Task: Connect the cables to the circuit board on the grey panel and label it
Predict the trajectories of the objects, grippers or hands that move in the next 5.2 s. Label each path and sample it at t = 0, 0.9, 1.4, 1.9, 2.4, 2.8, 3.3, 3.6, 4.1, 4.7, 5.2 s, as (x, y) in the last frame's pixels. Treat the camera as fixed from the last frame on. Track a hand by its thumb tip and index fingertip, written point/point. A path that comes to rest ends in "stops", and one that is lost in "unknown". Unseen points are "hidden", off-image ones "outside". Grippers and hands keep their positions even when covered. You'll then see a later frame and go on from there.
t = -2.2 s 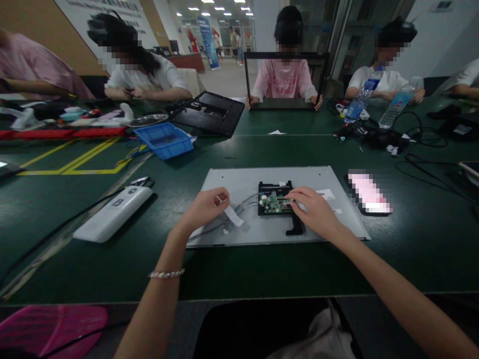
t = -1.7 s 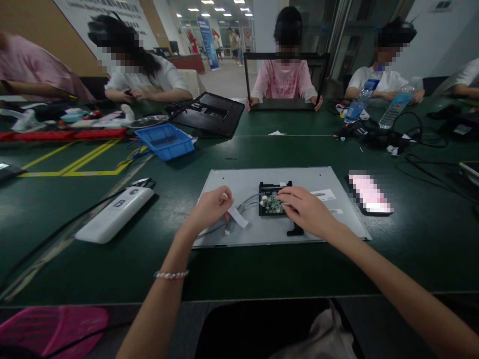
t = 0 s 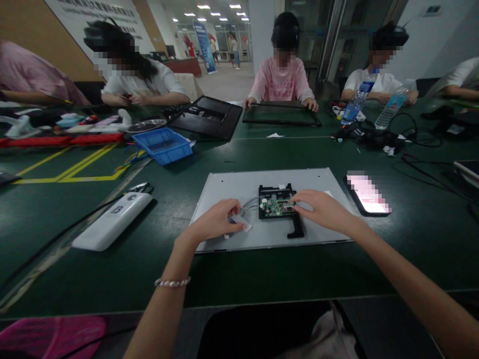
long white tape strip: (241, 222) (242, 221) (239, 220) (239, 220) (239, 220) (237, 217) (229, 217) (225, 216) (217, 216) (220, 209) (220, 209)
medium white tape strip: (299, 205) (311, 196) (312, 198) (312, 198) (312, 198) (309, 191) (309, 191) (309, 192) (309, 190) (307, 189) hidden
left hand: (244, 227)/(240, 216) (246, 226)/(240, 215) (242, 209)/(237, 205) (241, 210)/(238, 208) (244, 214)/(240, 211) (252, 224)/(246, 215) (238, 223)/(242, 224) (229, 214)/(234, 214) (224, 217)/(224, 214) (276, 204)/(280, 194) (279, 218)/(282, 201)
right hand: (298, 209)/(289, 206) (316, 196)/(315, 198) (315, 193)/(310, 187) (284, 188)/(281, 189) (309, 183)/(303, 184) (317, 194)/(311, 189) (317, 202)/(315, 201) (317, 202)/(315, 200) (316, 196)/(313, 198) (311, 190)/(305, 190) (281, 182)/(279, 183)

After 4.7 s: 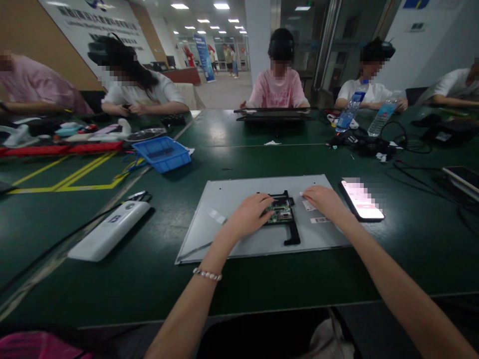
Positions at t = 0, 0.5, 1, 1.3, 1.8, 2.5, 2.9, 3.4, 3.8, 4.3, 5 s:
long white tape strip: (217, 215) (217, 215) (217, 215) (217, 215) (217, 215) (217, 215) (217, 215) (217, 215) (217, 215) (222, 218) (237, 227)
medium white tape strip: (304, 196) hidden hidden hidden (309, 204) (297, 212) stops
left hand: (273, 211)/(277, 202) (277, 226)/(280, 208) (277, 227)/(279, 210) (277, 226)/(280, 209) (278, 225)/(280, 208) (286, 223)/(291, 208) (291, 226)/(295, 217) (290, 225)/(296, 212) (220, 204)/(213, 191) (214, 208)/(215, 208) (227, 218)/(226, 208)
right hand: (308, 198)/(303, 198) (278, 189)/(276, 191) (271, 196)/(268, 198) (272, 193)/(267, 194) (316, 205)/(308, 200) (302, 212)/(299, 211) (301, 214)/(297, 214) (302, 213)/(298, 213) (302, 212)/(298, 213) (300, 215)/(294, 215) (276, 233)/(263, 219)

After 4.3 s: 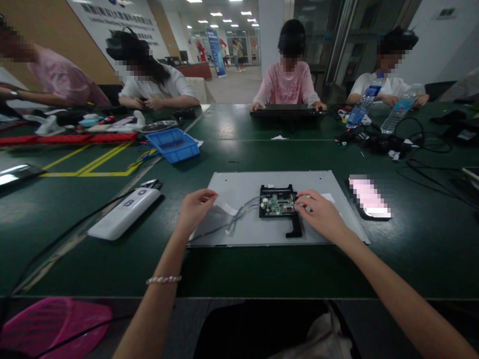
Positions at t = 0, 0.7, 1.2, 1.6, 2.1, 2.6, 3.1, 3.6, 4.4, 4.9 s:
long white tape strip: (225, 206) (239, 216) (241, 220) (243, 221) (244, 222) (234, 203) (225, 199) stops
medium white tape strip: (299, 206) (298, 208) (297, 209) (297, 209) (297, 209) (299, 206) (312, 200) stops
small white tape piece: (271, 185) (271, 185) (271, 185) (271, 185) (271, 185) (271, 185) (271, 185) (270, 186) (304, 186) (304, 186)
left hand: (217, 197)/(218, 197) (230, 206)/(229, 197) (239, 219)/(239, 214) (236, 215)/(240, 214) (249, 230)/(246, 221) (235, 213)/(237, 213) (230, 211)/(231, 212) stops
right hand: (302, 207)/(296, 207) (276, 223)/(264, 209) (239, 264)/(241, 237) (245, 272)/(242, 243) (308, 201)/(302, 198) (305, 207)/(304, 208) (320, 196)/(319, 192) (272, 190)/(270, 189) (313, 190)/(305, 186) (321, 202)/(315, 200)

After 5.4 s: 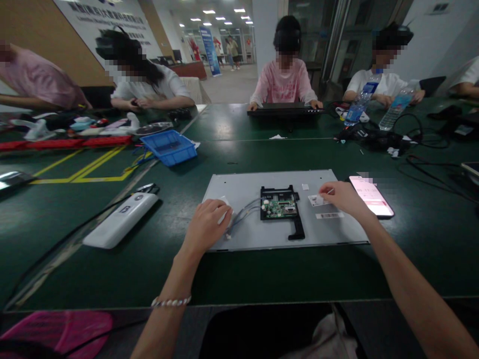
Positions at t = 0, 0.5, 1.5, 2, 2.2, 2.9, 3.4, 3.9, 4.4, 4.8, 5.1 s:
medium white tape strip: (314, 199) (314, 199) (313, 200) (313, 200) (313, 200) hidden hidden (314, 200) (313, 200) (302, 207) (302, 208)
small white tape piece: (305, 186) (305, 186) (305, 186) (305, 186) (304, 187) (283, 187) stops
left hand: (230, 213)/(232, 214) (238, 206)/(242, 201) (280, 211)/(282, 192) (280, 217)/(277, 187) (279, 217)/(274, 186) stops
right hand: (323, 195)/(320, 196) (324, 194)/(320, 194) (320, 195)/(315, 191) (310, 192)/(304, 188) (309, 190)/(303, 191) (286, 190)/(284, 192) (290, 188)/(286, 186) (322, 200)/(316, 195) (318, 202)/(314, 198) (308, 207)/(304, 205) (305, 209)/(302, 207)

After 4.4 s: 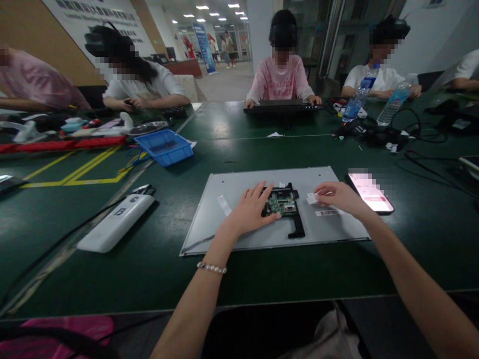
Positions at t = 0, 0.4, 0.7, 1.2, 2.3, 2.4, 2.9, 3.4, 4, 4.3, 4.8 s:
long white tape strip: (224, 204) (224, 204) (224, 204) (224, 204) (224, 204) (224, 204) (223, 210) (222, 215) (223, 203) (241, 211) (247, 219)
medium white tape strip: (312, 197) (302, 205) stops
left hand: (280, 216)/(274, 184) (290, 214)/(295, 196) (296, 218)/(302, 209) (297, 219)/(301, 211) (290, 211)/(295, 196) (283, 206)/(287, 192) (240, 202)/(241, 189) (232, 219)/(232, 209) (229, 215)/(230, 213) (239, 221)/(244, 220) (245, 219)/(245, 220)
right hand: (318, 199)/(314, 196) (307, 205)/(303, 203) (305, 206)/(302, 204) (306, 207)/(302, 206) (309, 201)/(304, 202) stops

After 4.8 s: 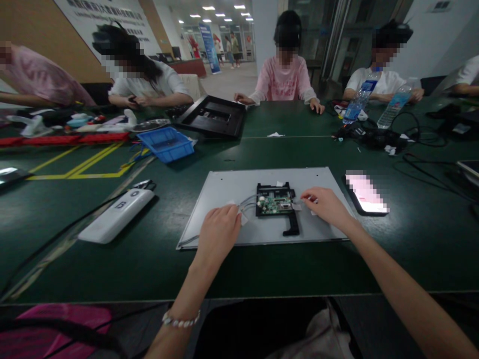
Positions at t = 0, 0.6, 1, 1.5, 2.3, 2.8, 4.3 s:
long white tape strip: (242, 216) (242, 215) (244, 218) (230, 199) stops
medium white tape strip: (297, 206) (297, 207) (308, 196) (309, 196) (309, 196) (309, 196) hidden
small white tape piece: (279, 183) (279, 183) (279, 183) (279, 183) (280, 184) hidden (295, 184)
left hand: (240, 216)/(240, 217) (241, 218)/(240, 214) (248, 223)/(247, 212) (229, 208)/(236, 208) (279, 188)/(278, 185) (283, 173)/(282, 176) (265, 215)/(264, 181)
right hand: (306, 201)/(301, 201) (301, 209)/(297, 208) (315, 196)/(312, 196) (316, 193)/(313, 193) (314, 194)/(311, 194) (314, 193)/(311, 193) (299, 186)/(298, 189)

